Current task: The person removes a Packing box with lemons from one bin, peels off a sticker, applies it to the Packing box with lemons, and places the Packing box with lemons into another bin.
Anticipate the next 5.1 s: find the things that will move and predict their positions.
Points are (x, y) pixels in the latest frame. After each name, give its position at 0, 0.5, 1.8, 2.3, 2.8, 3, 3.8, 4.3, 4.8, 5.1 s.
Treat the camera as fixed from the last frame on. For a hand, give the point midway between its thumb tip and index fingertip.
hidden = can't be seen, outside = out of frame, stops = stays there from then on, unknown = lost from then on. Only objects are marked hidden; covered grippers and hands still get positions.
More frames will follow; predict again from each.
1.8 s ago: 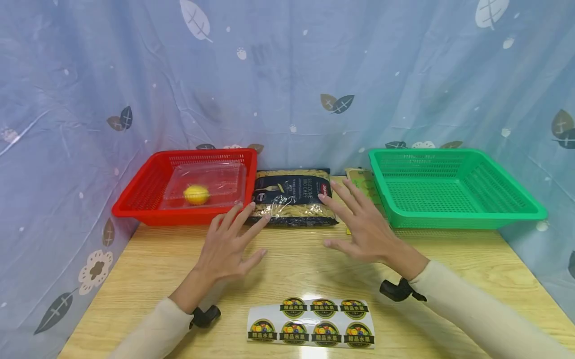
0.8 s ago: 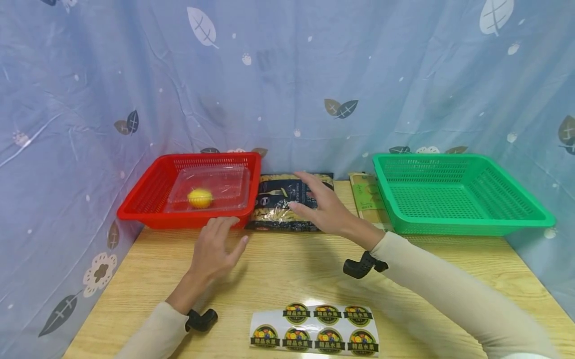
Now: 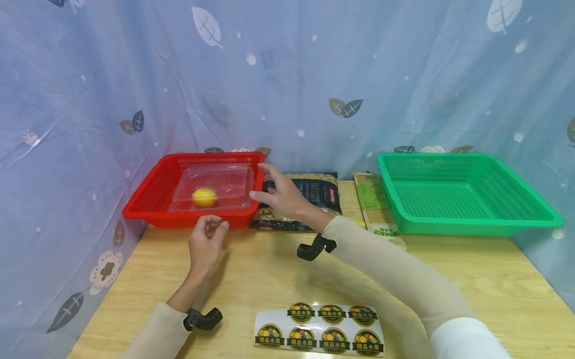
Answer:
clear plastic box with a lemon: (213, 188) (213, 188) (208, 189) (204, 189) (201, 190) (201, 188) (199, 176) (196, 168) (202, 164) (225, 171)
left hand: (223, 222) (210, 220) (198, 216) stops
right hand: (253, 177) (238, 172) (231, 177) (231, 182) (228, 183) (227, 182) (230, 166) (239, 155) (255, 145) (278, 155)

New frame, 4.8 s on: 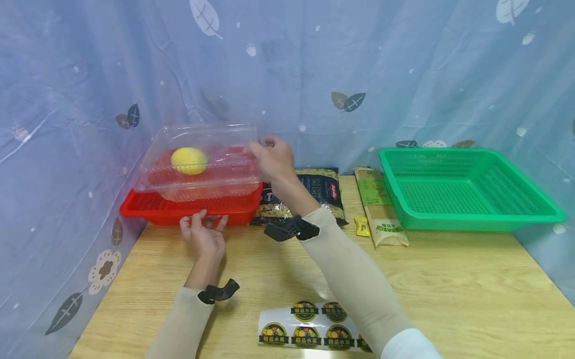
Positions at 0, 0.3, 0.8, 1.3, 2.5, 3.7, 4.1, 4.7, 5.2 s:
clear plastic box with a lemon: (201, 162) (226, 168) (272, 178) (297, 197) (309, 232) (314, 243) stops
left hand: (199, 213) (200, 214) (201, 213) (201, 212) (199, 214) (198, 216) (200, 217) (216, 230) (239, 247)
right hand: (257, 141) (281, 152) (322, 165) (351, 186) (360, 221) (361, 232) (364, 232) (371, 230) (339, 267)

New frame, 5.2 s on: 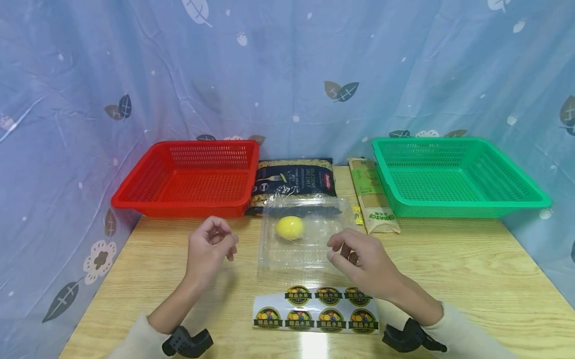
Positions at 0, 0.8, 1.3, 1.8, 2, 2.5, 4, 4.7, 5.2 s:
round black and gold fruit sticker: (298, 295) (298, 295) (298, 295) (297, 293) (297, 292) (297, 293) (299, 280) (308, 253) (313, 242)
left hand: (233, 236) (267, 286) (272, 298) (276, 303) (275, 303) (274, 302) (274, 301) (287, 262) (302, 244)
right hand: (331, 254) (293, 297) (295, 300) (296, 300) (295, 299) (297, 293) (304, 279) (314, 253) (317, 239)

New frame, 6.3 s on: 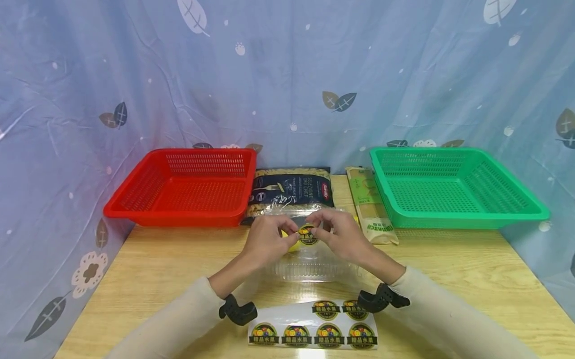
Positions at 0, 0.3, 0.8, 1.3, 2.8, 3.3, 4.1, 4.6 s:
left hand: (299, 236) (299, 237) (299, 240) (299, 241) (288, 231) (266, 224) (262, 232) (262, 233)
right hand: (310, 227) (309, 232) (308, 234) (310, 231) (321, 217) (353, 203) (433, 191) (484, 192)

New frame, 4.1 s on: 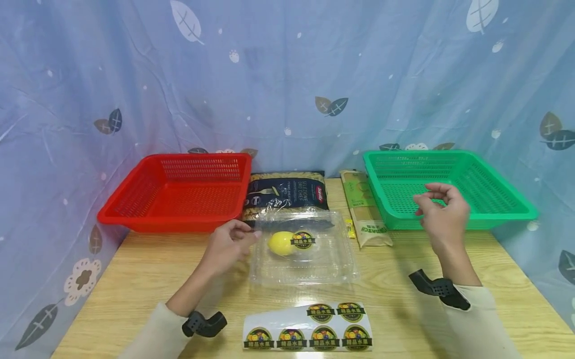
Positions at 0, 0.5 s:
right hand: (424, 192) (473, 193)

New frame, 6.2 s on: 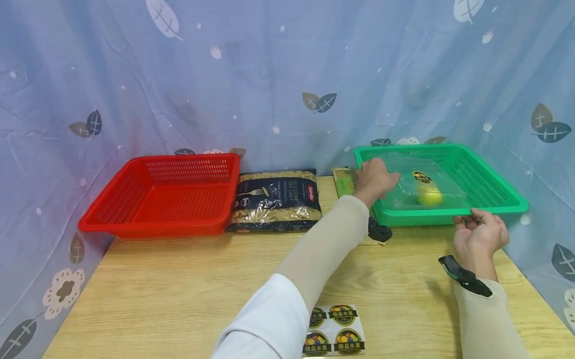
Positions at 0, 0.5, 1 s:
left hand: (396, 179) (388, 178) (361, 174)

